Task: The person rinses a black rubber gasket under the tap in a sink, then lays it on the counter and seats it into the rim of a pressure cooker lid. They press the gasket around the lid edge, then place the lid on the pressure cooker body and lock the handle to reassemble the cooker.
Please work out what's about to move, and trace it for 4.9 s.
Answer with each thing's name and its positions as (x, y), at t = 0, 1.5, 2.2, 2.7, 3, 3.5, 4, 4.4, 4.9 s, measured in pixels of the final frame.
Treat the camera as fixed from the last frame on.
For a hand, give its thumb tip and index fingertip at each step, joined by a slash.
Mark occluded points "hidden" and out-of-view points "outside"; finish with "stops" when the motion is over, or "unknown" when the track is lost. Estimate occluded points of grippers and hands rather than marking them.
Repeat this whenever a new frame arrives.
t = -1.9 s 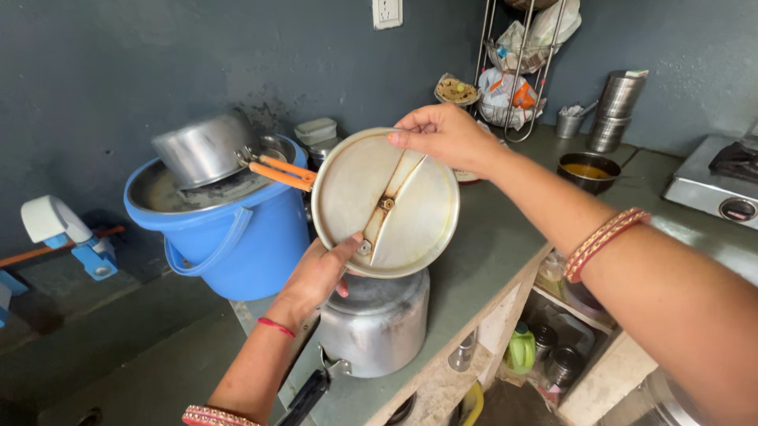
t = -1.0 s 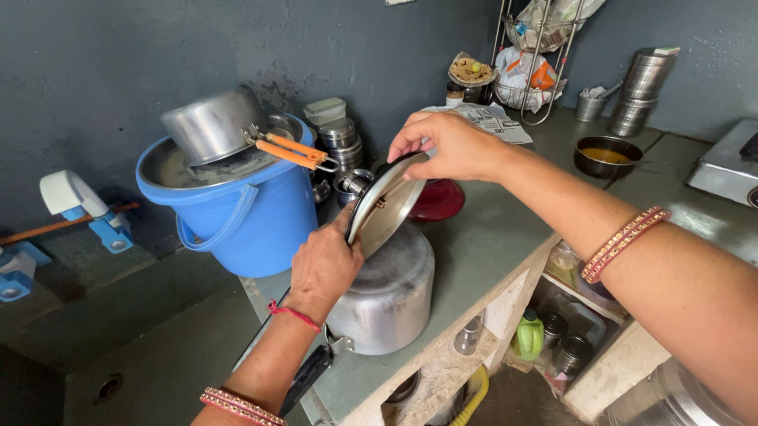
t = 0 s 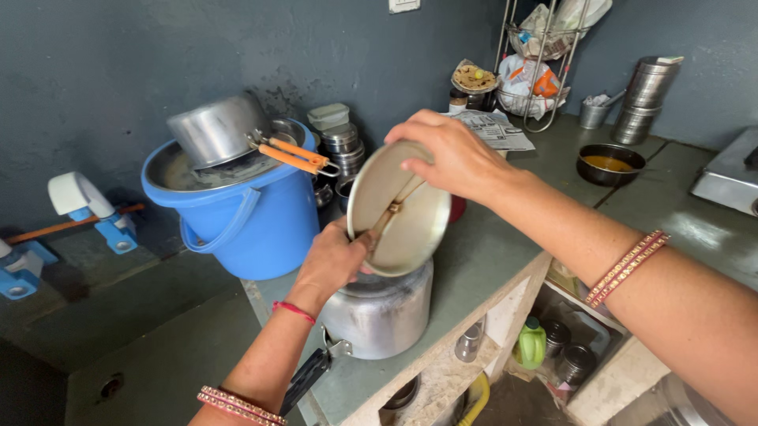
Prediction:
pressure cooker lid with black gasket: (399, 208) (416, 242) (400, 224) (404, 228) (407, 220) (407, 218) (406, 221) (405, 224) (398, 228)
left hand: (370, 235)/(371, 228) (352, 268)/(388, 223) (346, 183)/(352, 172) (352, 179)/(359, 179) (364, 165)/(369, 172) (374, 156)/(373, 173) (384, 154)/(382, 180) (401, 163)/(391, 176) (381, 151)/(381, 171)
right hand: (407, 168)/(393, 141) (430, 183)/(423, 208) (421, 192)/(414, 180) (423, 197)/(418, 186) (422, 191)/(416, 178) (419, 186)/(415, 178) (417, 192)/(413, 184) (413, 196)/(408, 186) (411, 149)/(403, 168)

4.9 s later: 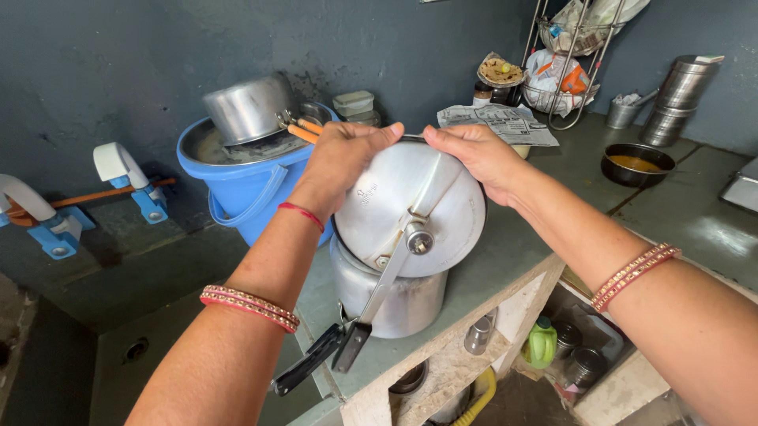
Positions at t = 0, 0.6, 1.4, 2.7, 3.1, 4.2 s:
pressure cooker lid with black gasket: (410, 208) (412, 155) (426, 143) (412, 145) (384, 149) (381, 160)
left hand: (399, 130)/(397, 151) (332, 117)/(351, 116) (359, 163)/(367, 148) (360, 181)/(376, 176) (377, 176)/(363, 164) (370, 175)/(356, 167)
right hand: (428, 131)/(419, 150) (493, 114)/(460, 121) (510, 120)/(488, 124) (494, 126)/(473, 135) (458, 133)/(459, 113) (416, 148)/(413, 135)

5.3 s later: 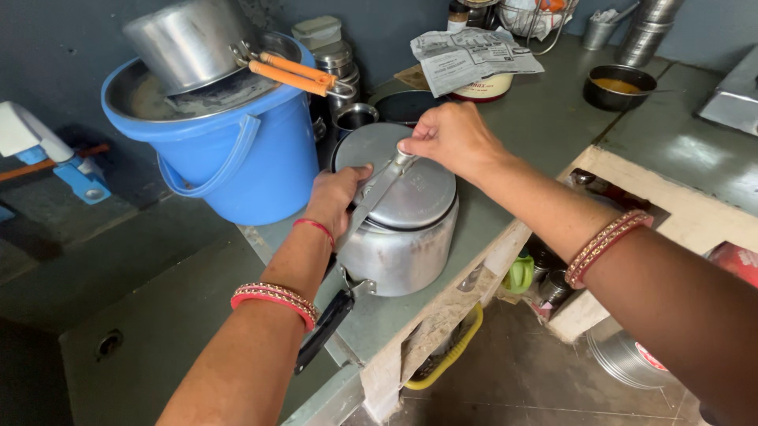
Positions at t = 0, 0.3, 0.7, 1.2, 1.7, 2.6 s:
pressure cooker lid with black gasket: (394, 176) (390, 190) (394, 197) (394, 195) (363, 189) (341, 179)
aluminium pressure cooker body: (397, 245) (397, 245) (397, 245) (389, 250) (359, 243) (349, 238)
left hand: (371, 166)/(353, 174) (366, 176)/(348, 189) (374, 225)/(342, 166) (376, 212)/(348, 176) (335, 202)/(337, 172) (317, 184)/(310, 168)
right hand: (406, 150)/(419, 140) (386, 186)/(383, 144) (387, 186)/(393, 146) (417, 179)/(426, 191) (383, 181)/(405, 193) (343, 181)/(355, 149)

